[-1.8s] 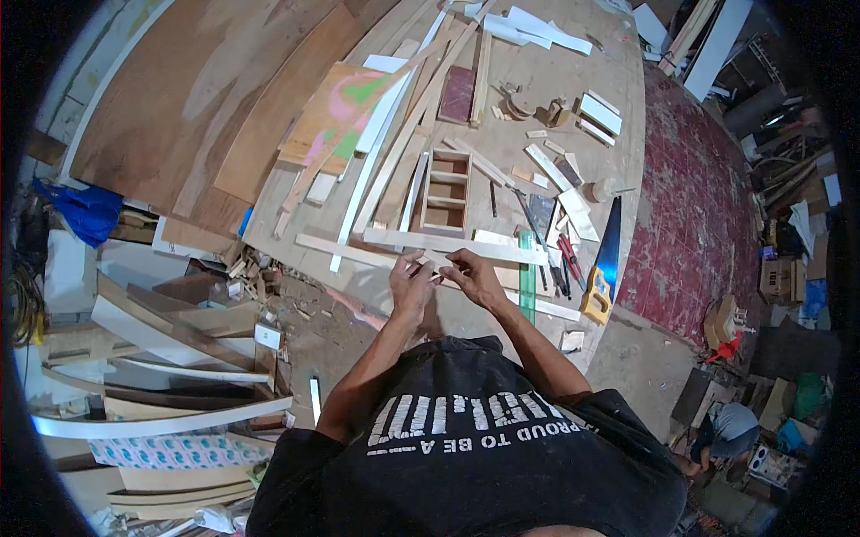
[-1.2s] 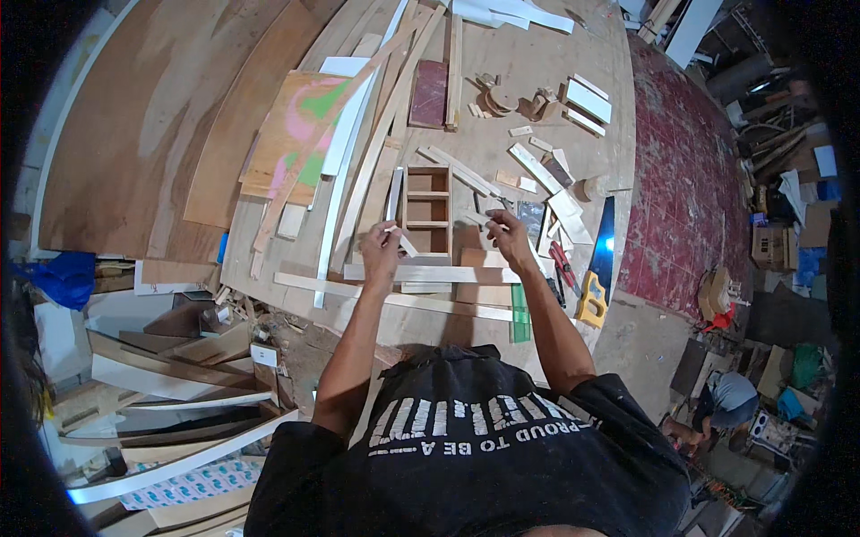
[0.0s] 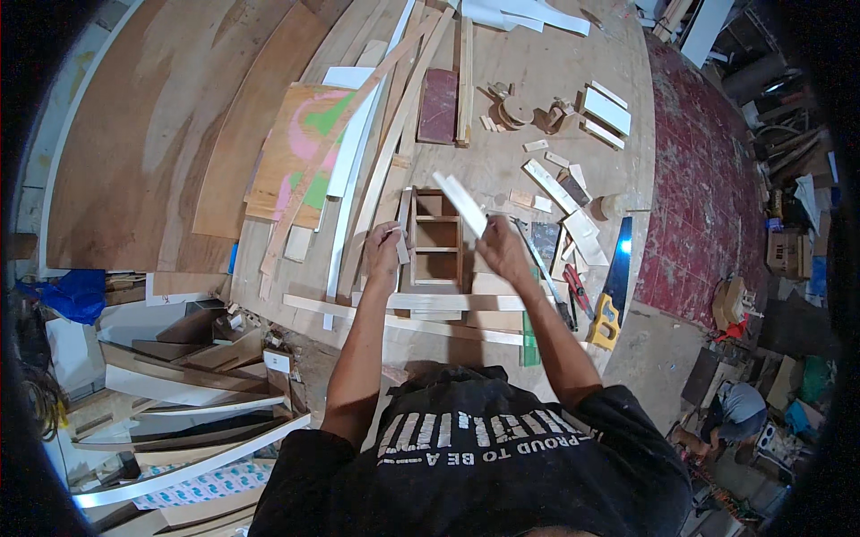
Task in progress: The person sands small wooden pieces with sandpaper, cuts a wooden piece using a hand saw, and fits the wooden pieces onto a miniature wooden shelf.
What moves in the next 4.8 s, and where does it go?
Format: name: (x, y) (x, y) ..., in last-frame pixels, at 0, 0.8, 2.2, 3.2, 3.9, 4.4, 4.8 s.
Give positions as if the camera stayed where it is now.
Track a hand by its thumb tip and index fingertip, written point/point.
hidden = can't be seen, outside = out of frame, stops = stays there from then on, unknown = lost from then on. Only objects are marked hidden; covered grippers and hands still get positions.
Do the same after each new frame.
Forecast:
medium-length pale wooden strip: (468, 203) (463, 217) (467, 232) (465, 235) (463, 236) (467, 212) (467, 212)
medium-length pale wooden strip: (458, 204) (417, 259) (416, 240) (418, 237) (417, 236) (421, 233) (416, 221)
left hand: (398, 229)/(399, 224) (397, 208)/(399, 208) (424, 206)/(414, 202) (428, 202)/(417, 182) (429, 202)/(417, 183) (421, 233)/(411, 223) (418, 245)/(414, 231)
right hand: (481, 241)/(489, 220) (474, 245)/(474, 239) (469, 244)/(469, 242) (462, 205)/(470, 183) (460, 204)/(468, 184) (440, 206)/(442, 196) (426, 218)/(429, 209)

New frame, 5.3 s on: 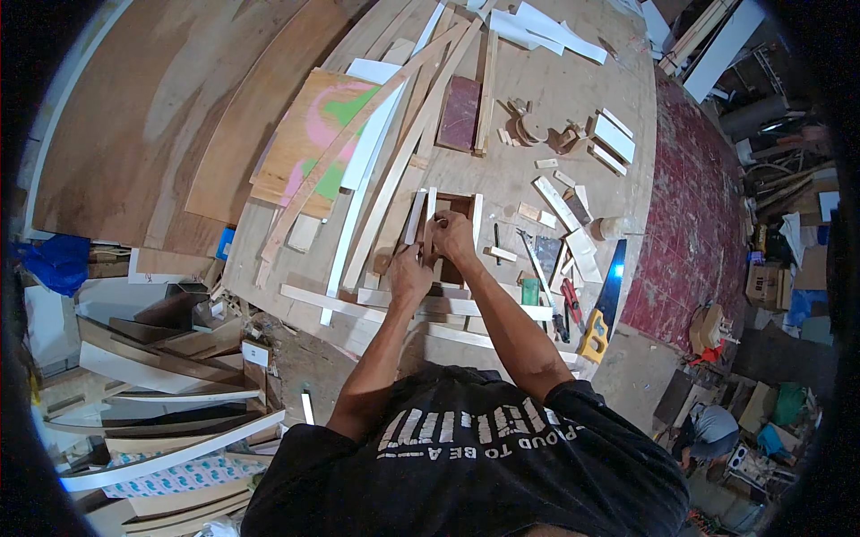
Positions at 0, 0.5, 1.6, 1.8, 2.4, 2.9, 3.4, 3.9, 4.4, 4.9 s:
medium-length pale wooden strip: (477, 222) (477, 222) (470, 244) stops
medium-length pale wooden strip: (430, 226) (428, 225) (425, 230) (426, 232) (425, 234) (428, 217) (422, 242) stops
left hand: (428, 256)/(421, 247) (431, 257)/(421, 252) (428, 259)/(417, 247) (431, 258)/(419, 247) (416, 264)/(406, 258) (431, 236)/(434, 224) (419, 199)/(409, 187) (427, 212)/(423, 197) (428, 207)/(422, 193) (430, 194)/(432, 182)
right hand: (432, 220)/(437, 215) (431, 223)/(435, 215) (465, 202)/(473, 209) (472, 204)/(480, 210) (473, 277)/(477, 272) (447, 275)/(441, 256) (461, 200)/(456, 200) (460, 197)/(453, 190) (458, 201)/(452, 191) (467, 210)/(469, 184)

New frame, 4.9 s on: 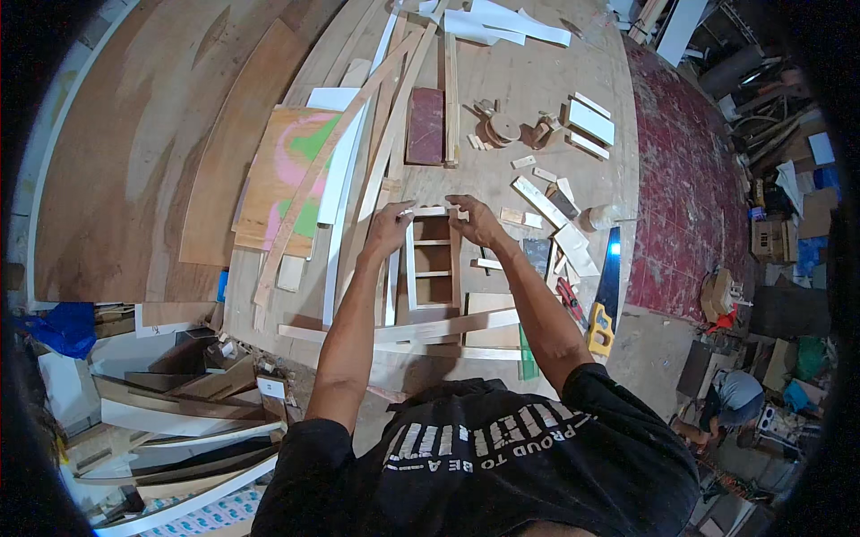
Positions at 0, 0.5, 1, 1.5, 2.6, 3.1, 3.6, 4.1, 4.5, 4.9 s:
short pale wooden piece: (429, 211) (430, 212) (429, 215) (397, 216) hidden hidden hidden hidden hidden hidden
short pale wooden piece: (486, 263) (486, 263) (486, 263) (485, 240) (419, 213) (420, 213) (422, 213) (431, 212) stops
right hand: (450, 224)/(449, 197) (447, 229)/(452, 205) (445, 228)/(447, 203) (480, 239)/(484, 229) (437, 215)/(432, 209) (438, 217)/(432, 209) (436, 217)/(428, 209) (456, 218)/(458, 206) (452, 216)/(453, 203) (453, 214)/(450, 202)

